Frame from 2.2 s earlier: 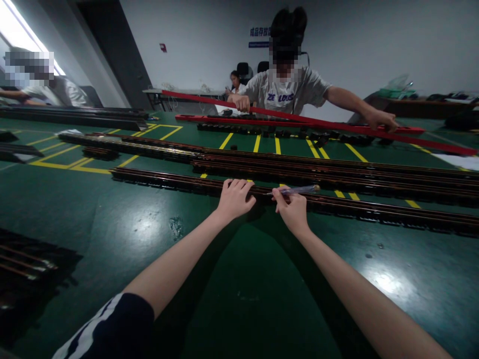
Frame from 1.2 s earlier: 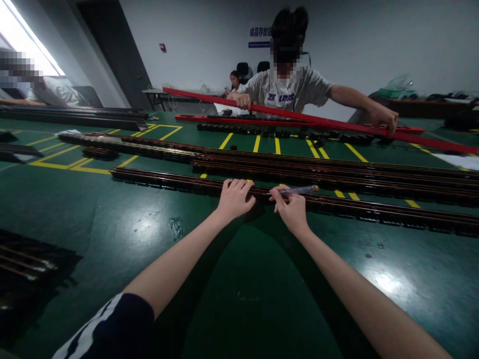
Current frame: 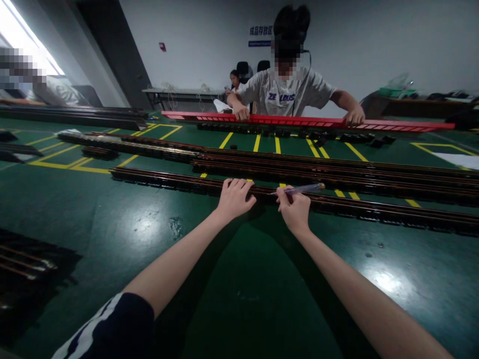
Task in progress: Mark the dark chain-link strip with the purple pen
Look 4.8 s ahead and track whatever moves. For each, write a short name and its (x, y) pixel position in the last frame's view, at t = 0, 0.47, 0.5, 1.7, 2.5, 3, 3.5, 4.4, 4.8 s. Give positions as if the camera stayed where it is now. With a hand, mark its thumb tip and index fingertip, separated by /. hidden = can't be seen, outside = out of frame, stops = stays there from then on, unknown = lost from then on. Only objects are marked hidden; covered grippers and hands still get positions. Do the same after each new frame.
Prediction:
dark chain-link strip: (298, 199) (298, 200) (298, 200) (297, 199) (290, 198) (278, 196) stops
left hand: (253, 194)/(254, 184) (253, 194)/(254, 184) (253, 194)/(254, 184) (254, 192)/(255, 184) (248, 191)/(256, 184) (237, 190)/(250, 183) (252, 193)/(255, 183) stops

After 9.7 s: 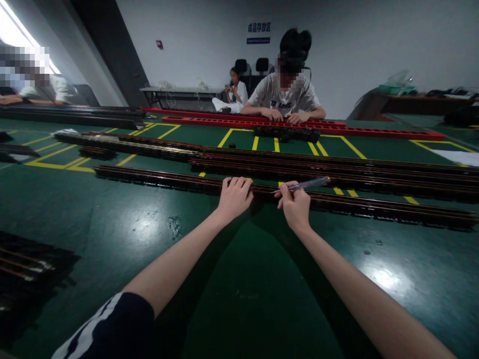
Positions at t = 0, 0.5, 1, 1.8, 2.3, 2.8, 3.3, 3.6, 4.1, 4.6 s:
dark chain-link strip: (275, 195) (271, 194) (271, 194) (262, 193) (257, 192) (256, 192) (256, 192) (256, 192) (255, 192) (252, 191)
left hand: (250, 191)/(253, 184) (248, 190)/(255, 183) (248, 191)/(256, 183) (243, 189)/(252, 183) (239, 189)/(251, 183) (252, 193)/(254, 182) (254, 194)/(254, 183) (255, 193)/(253, 184) (254, 191)/(253, 183) (251, 191)/(255, 183)

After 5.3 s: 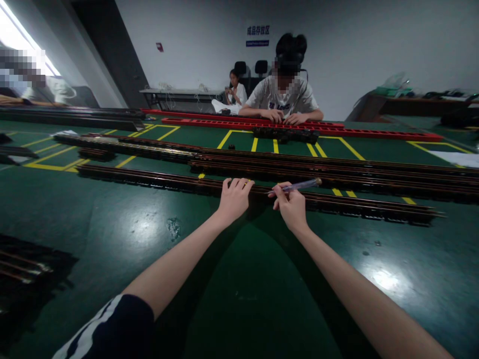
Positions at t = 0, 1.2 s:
left hand: (244, 191)/(253, 183) (253, 195)/(255, 183)

